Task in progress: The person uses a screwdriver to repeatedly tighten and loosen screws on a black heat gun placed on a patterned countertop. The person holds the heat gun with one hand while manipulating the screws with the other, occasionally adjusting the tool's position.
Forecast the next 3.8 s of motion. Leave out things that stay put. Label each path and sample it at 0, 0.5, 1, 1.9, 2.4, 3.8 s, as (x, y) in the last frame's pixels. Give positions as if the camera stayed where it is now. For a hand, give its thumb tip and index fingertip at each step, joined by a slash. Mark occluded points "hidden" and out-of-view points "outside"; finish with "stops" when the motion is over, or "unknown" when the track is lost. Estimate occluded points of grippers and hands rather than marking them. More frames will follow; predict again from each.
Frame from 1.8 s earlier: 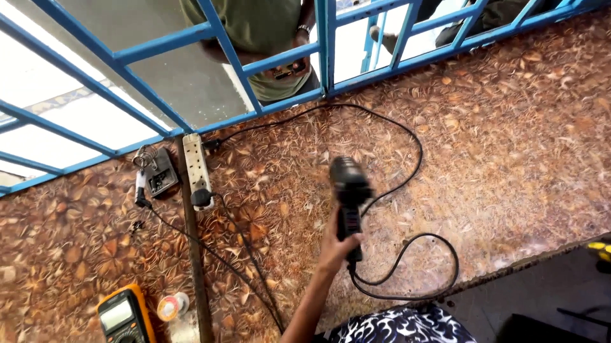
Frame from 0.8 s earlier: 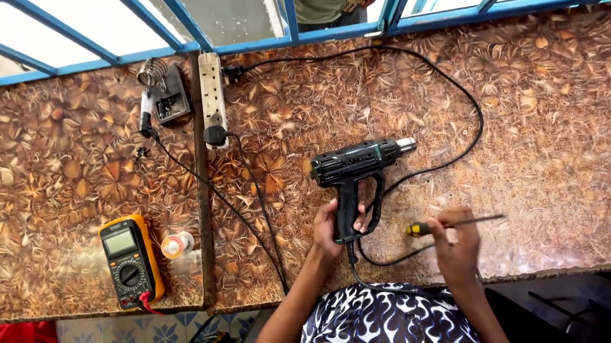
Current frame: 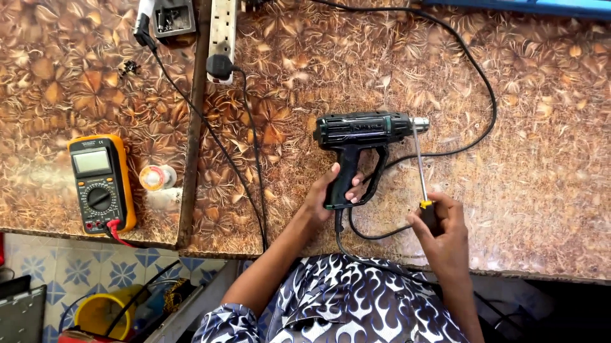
black heat gun: (357, 139) (345, 143) (337, 139) (345, 142) stops
yellow and black screwdriver: (425, 198) (445, 245) (422, 265) (407, 249) (389, 245) (362, 238)
left hand: (337, 166)/(359, 162) (322, 180)/(360, 157) (314, 175)/(354, 153) (326, 167)/(359, 156) (323, 162)/(358, 155) (325, 162)/(357, 154)
right hand: (410, 221)/(425, 199) (460, 274)/(499, 260) (443, 287)/(481, 273) (426, 267)/(458, 257) (406, 267)/(434, 255) (360, 262)/(383, 235)

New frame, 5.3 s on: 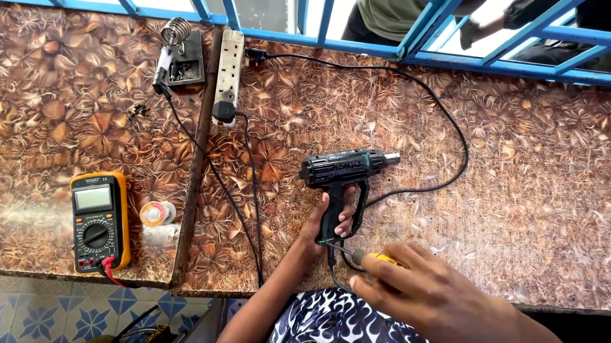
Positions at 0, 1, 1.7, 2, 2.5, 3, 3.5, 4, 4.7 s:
yellow and black screwdriver: (363, 258) (377, 258) (374, 258) (367, 268) (371, 278) (371, 278) (369, 284) (372, 277) (369, 267)
right hand: (378, 303)/(356, 286) (386, 271)/(385, 228) (381, 274)/(398, 255) (386, 302)/(374, 287) (379, 337)/(356, 299) (377, 333)/(359, 300) outside/(355, 313) (387, 337)/(364, 299) (387, 319)/(373, 286)

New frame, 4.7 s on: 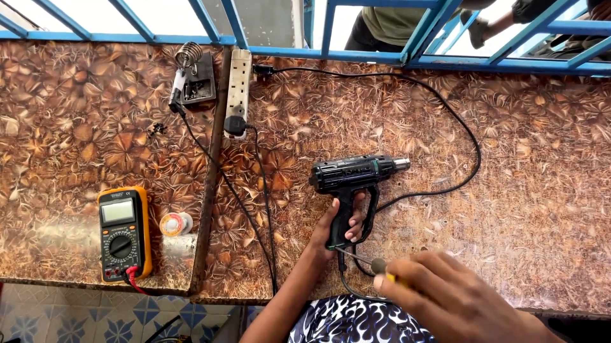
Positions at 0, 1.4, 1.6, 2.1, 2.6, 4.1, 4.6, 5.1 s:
yellow and black screwdriver: (378, 266) (442, 249) (463, 248) (461, 244) (454, 239) (448, 251) (432, 251) (431, 251)
left hand: (337, 201)/(365, 197) (338, 204)/(347, 207) (339, 223)/(333, 207) (336, 228)/(343, 214) (207, 183)/(204, 174) (373, 240)/(364, 224) (373, 239)/(364, 231) (373, 238)/(363, 231)
right hand: (397, 317)/(382, 284) (485, 265)/(506, 254) (503, 262)/(526, 254) (503, 256)/(525, 252) (496, 247)/(516, 243) (478, 261)/(497, 258) (451, 265)/(469, 260) (452, 262)/(471, 260)

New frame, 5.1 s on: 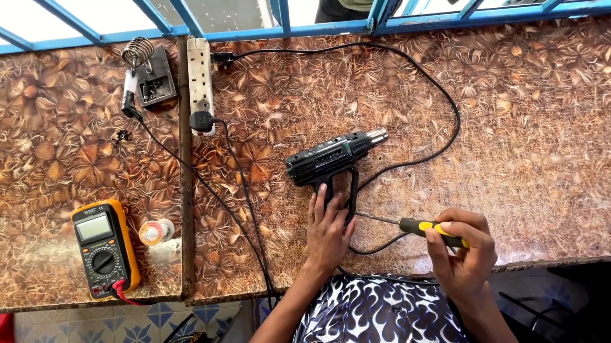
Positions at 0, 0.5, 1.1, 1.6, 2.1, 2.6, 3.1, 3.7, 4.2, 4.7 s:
yellow and black screwdriver: (411, 226) (409, 225) (403, 224) (386, 238) (392, 228) (384, 226) (385, 232) (396, 225) (404, 225) (397, 230)
right hand: (433, 235)/(451, 230) (432, 234)/(445, 228) (413, 236)/(423, 227) (396, 267)/(386, 251) (406, 251)/(388, 232) (392, 277)/(379, 235) (416, 265)/(379, 254) (409, 256)/(395, 231) (409, 243)/(403, 227) (427, 254)/(391, 239)

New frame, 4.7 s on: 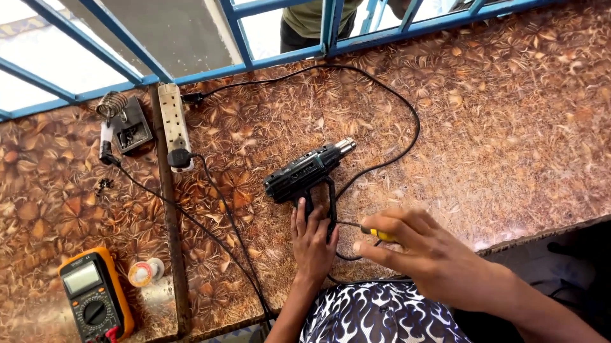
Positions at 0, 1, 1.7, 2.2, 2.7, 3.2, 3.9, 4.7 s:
black heat gun: (305, 178) (304, 178) (303, 183) (303, 183) (303, 183) (305, 182) (316, 184) (314, 189)
yellow and black screwdriver: (368, 229) (382, 223) (413, 202) (389, 194) (408, 200) (401, 206) (341, 195) (323, 216)
left hand: (339, 225)/(330, 219) (338, 223)/(335, 217) (216, 218)/(214, 213) (156, 232)/(152, 226) (207, 225)/(207, 219) (310, 209)/(301, 211) (309, 222)/(278, 208) (308, 218)/(281, 196)
right hand: (401, 246)/(363, 238) (409, 246)/(397, 238) (449, 214)/(457, 206) (419, 200)/(421, 193) (438, 188)/(441, 174) (433, 199)/(446, 176) (358, 198)/(368, 184) (340, 235)/(334, 212)

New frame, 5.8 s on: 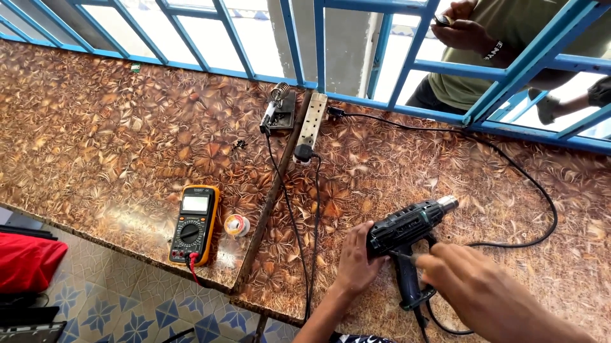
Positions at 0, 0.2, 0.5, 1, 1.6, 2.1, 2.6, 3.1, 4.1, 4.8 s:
yellow and black screwdriver: (420, 262) (421, 264) (425, 268) (433, 260) (424, 263) (425, 259) (428, 262) (434, 261) stops
right hand: (427, 308)/(424, 272) (432, 326)/(421, 274) (444, 296)/(431, 257) (445, 278)/(458, 259) (454, 287)/(428, 280) (475, 296)/(421, 268) (443, 290)/(427, 258) (459, 281)/(435, 255) (443, 295)/(432, 263) (437, 291)/(433, 252)

